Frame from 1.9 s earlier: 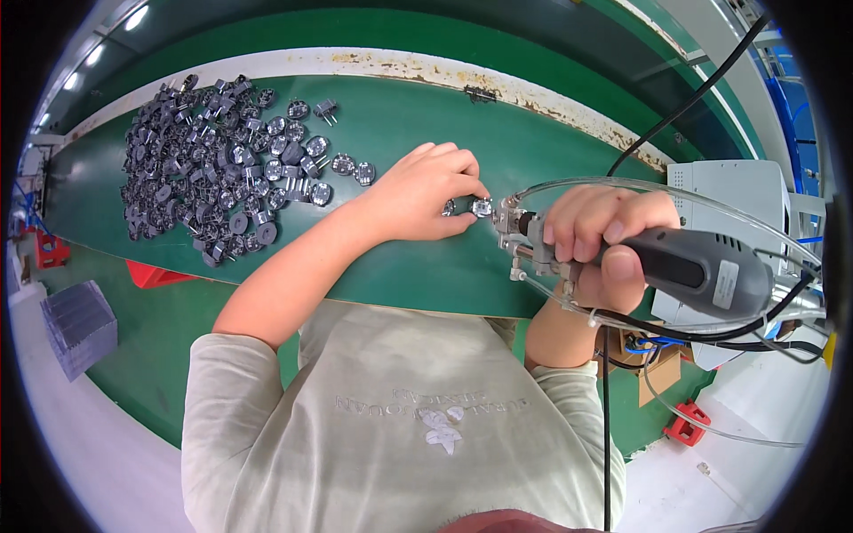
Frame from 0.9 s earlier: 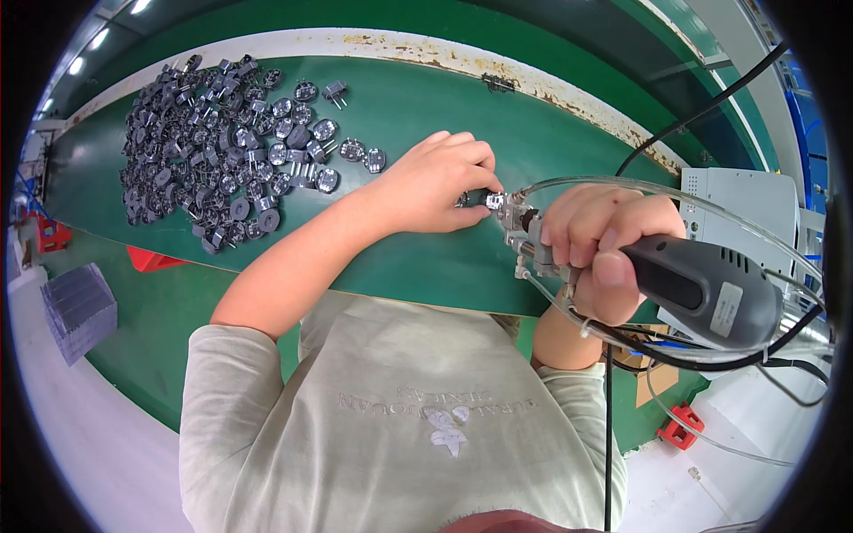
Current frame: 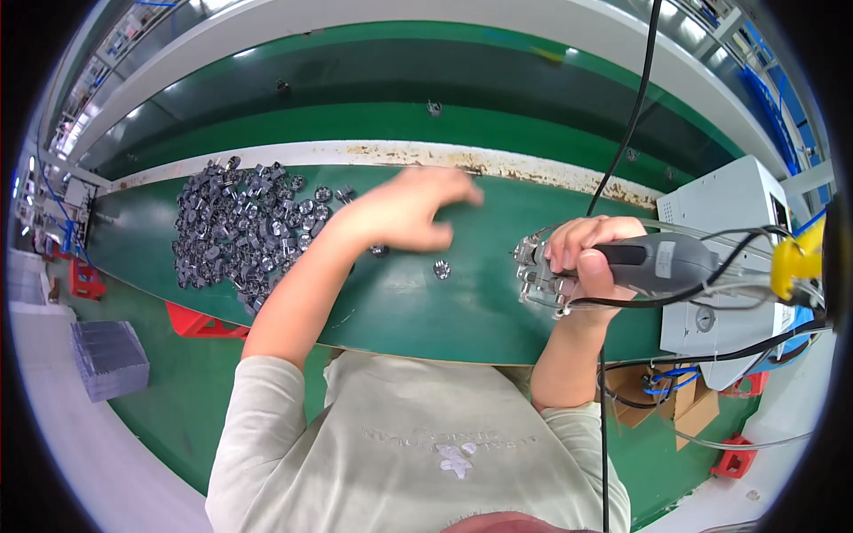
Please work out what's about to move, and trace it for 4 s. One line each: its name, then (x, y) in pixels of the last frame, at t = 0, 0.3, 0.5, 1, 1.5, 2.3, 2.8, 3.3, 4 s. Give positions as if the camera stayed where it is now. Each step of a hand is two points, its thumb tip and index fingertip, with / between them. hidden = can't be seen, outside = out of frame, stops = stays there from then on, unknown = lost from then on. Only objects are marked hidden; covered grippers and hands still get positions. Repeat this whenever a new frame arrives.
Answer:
small round black plug: (441, 269) (459, 267) (465, 267) (459, 267) (456, 266) (440, 265) (432, 268) (445, 158) (308, 103)
small round black plug: (630, 155) (630, 155) (630, 155) (630, 155) (630, 155) (630, 155) (630, 155) (630, 155) (508, 119)
left hand: (439, 227)/(465, 196) (457, 283)/(469, 263) (464, 281)/(472, 257) (462, 281)/(468, 260) (464, 280)/(468, 261) (461, 278)/(474, 262) (461, 282)/(471, 267) (441, 168)/(447, 149) (506, 133)/(509, 126)
right hand: (576, 257)/(595, 239) (555, 286)/(589, 259) (535, 272)/(573, 253) (518, 264)/(550, 248) (497, 262)/(522, 253) (527, 286)/(542, 261) (479, 285)/(508, 268) (593, 295)/(602, 257) (545, 254)/(578, 239)

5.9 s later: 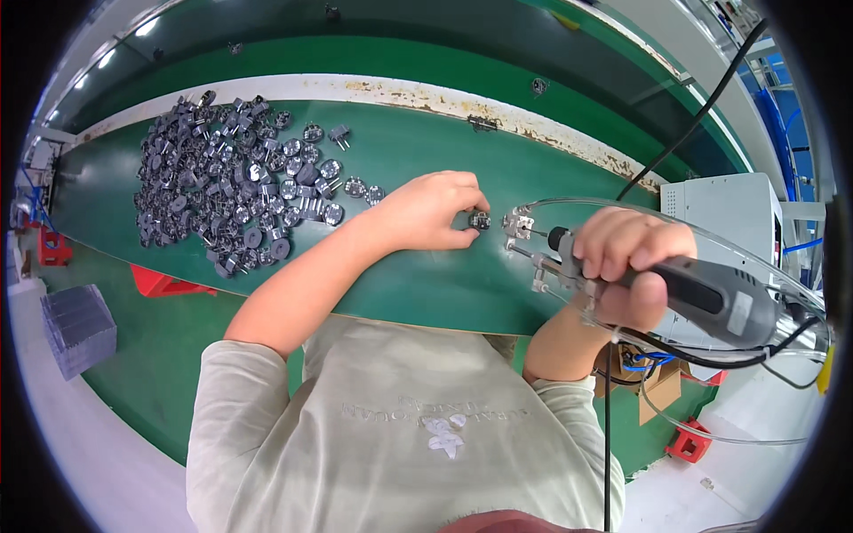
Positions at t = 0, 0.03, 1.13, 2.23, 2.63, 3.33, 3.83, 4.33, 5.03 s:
small round black plug: (480, 220) (479, 220) (474, 211) (370, 46) stops
small round black plug: (538, 87) (538, 87) (538, 87) (458, 61) (518, 237) (482, 222) (475, 229) stops
left hand: (472, 233)/(482, 212) (471, 233)/(481, 213) (467, 233)/(478, 215) (442, 70)/(449, 56) (479, 239)/(475, 214) (468, 244)/(476, 222) stops
right hand: (622, 276)/(635, 252) (629, 283)/(637, 255) (579, 263)/(581, 236) (605, 241)/(628, 228) (611, 263)/(635, 244) (574, 239)/(598, 231) (528, 238)/(563, 232) (615, 300)/(626, 264) (529, 261)/(562, 253)

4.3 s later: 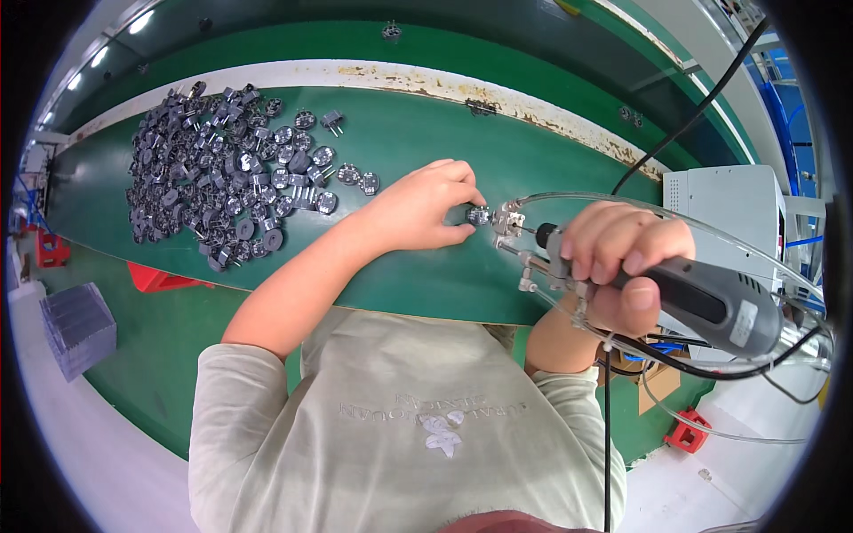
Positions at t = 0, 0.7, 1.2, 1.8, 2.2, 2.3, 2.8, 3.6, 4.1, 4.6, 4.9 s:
small round black plug: (478, 215) (475, 212) (494, 143) (249, 22) stops
small round black plug: (369, 183) (369, 183) (372, 181) (375, 180) (472, 213) (474, 207) (475, 210) (476, 208) stops
left hand: (467, 227)/(478, 205) (465, 227)/(476, 208) (464, 144)/(469, 129) (360, 193)/(389, 166) (467, 224)/(489, 191) (467, 224)/(488, 192) (463, 224)/(469, 199) (464, 223)/(468, 200) (466, 221)/(476, 197) stops
right hand: (626, 295)/(636, 256) (534, 250)/(568, 242) (680, 301)/(666, 252) (637, 274)/(642, 232) (644, 264)/(642, 234) (640, 260)/(637, 233) (592, 236)/(608, 215) (564, 211)/(576, 207) (634, 268)/(633, 236) (605, 250)/(605, 223) (591, 254)/(598, 226)

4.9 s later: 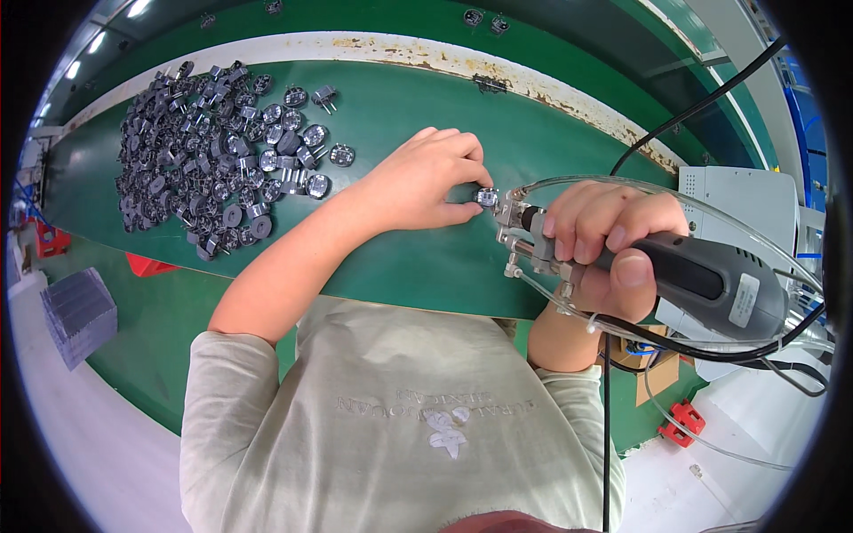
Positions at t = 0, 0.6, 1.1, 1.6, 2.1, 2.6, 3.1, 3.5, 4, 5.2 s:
small round black plug: (486, 197) (502, 210) outside stops
small round black plug: (472, 17) (472, 17) (500, 90) (522, 167) (491, 203) (483, 199) (485, 202) (484, 201) (482, 201) outside
small round black plug: (500, 24) (500, 24) (483, 97) (469, 156) (458, 201) stops
small round black plug: hidden (699, 126) (699, 126) (699, 126) (699, 126) (699, 126) (699, 126) (699, 126) (699, 126) (541, 35)
left hand: (471, 209)/(481, 187) (471, 208)/(479, 192) (461, 25)/outside (475, 156)/(487, 129) (468, 212)/(478, 185) (470, 212)/(478, 188) (470, 209)/(480, 185) (467, 209)/(479, 185) (468, 210)/(479, 188) (528, 47)/(538, 35)
right hand: (613, 270)/(621, 233) (562, 263)/(584, 237) (624, 247)/(642, 218) (675, 271)/(670, 236) (614, 228)/(633, 219) (606, 239)/(619, 222) (606, 257)/(629, 231) (638, 271)/(629, 235) (560, 250)/(593, 233) (631, 240)/(653, 218)

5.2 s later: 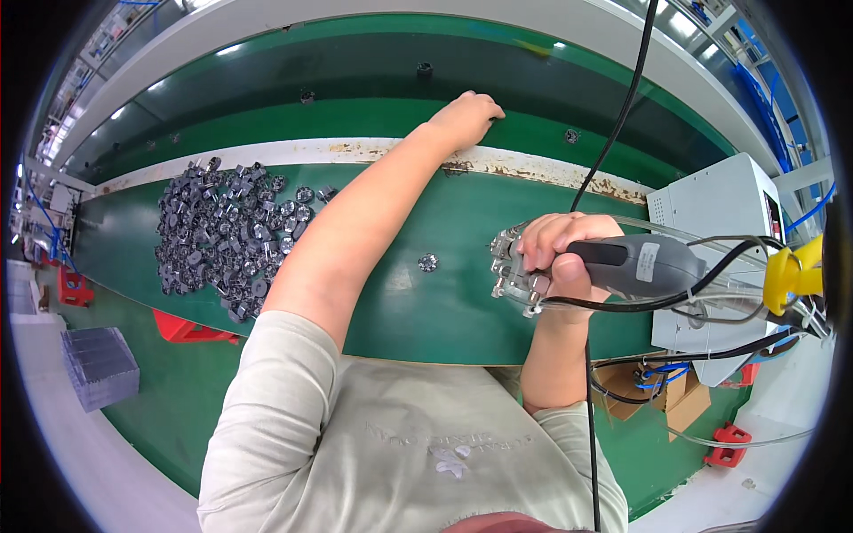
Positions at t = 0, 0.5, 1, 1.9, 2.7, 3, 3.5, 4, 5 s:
small round black plug: (490, 117) (461, 264) (460, 261) (462, 262) (462, 263) (462, 264) (453, 252) (373, 93) (373, 93)
small round black plug: (570, 136) (570, 136) (570, 136) (570, 136) (570, 136) (570, 136) (570, 136) (440, 114) (455, 264)
left hand: (490, 129)/(497, 114) (467, 283)/(465, 253) (456, 275)/(457, 256) (457, 275)/(459, 257) (454, 274)/(464, 255) (454, 275)/(463, 258) (444, 256)/(451, 238) (434, 125)/(449, 104) (456, 282)/(459, 260)
right hand: (540, 261)/(568, 242) (546, 269)/(571, 254) (531, 256)/(554, 248) (493, 254)/(523, 246) (529, 278)/(534, 260) (510, 281)/(522, 268) (595, 330)/(584, 283) (527, 284)/(549, 261) (523, 260)/(547, 252)

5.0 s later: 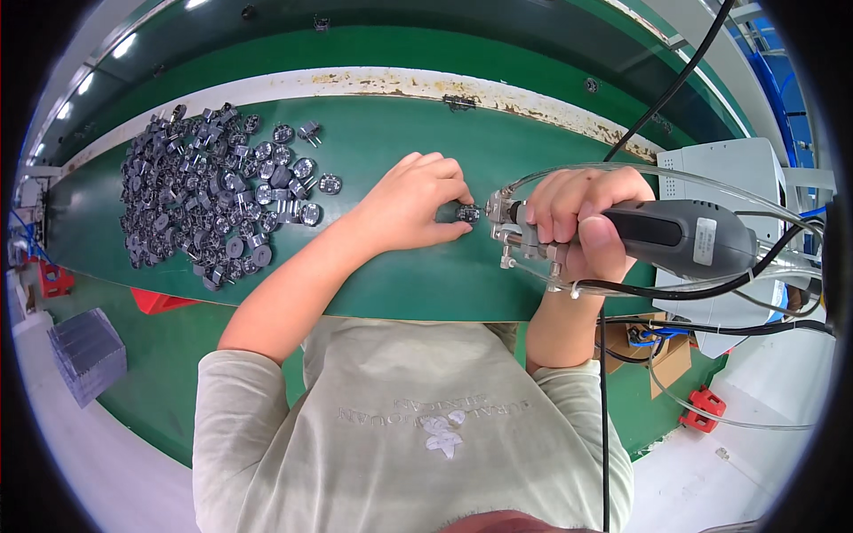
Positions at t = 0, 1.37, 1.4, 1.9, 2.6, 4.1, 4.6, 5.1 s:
left hand: (459, 229)/(463, 205) (471, 212)/(476, 202) (470, 211)/(474, 202) (480, 206)/(485, 197) (469, 182)/(484, 156) (453, 221)/(458, 201) stops
right hand: (569, 219)/(592, 210) (648, 294)/(641, 252) (654, 300)/(647, 257) (673, 309)/(668, 251) (615, 240)/(634, 229) (537, 229)/(565, 213) (590, 242)/(582, 218) (494, 249)/(537, 225)

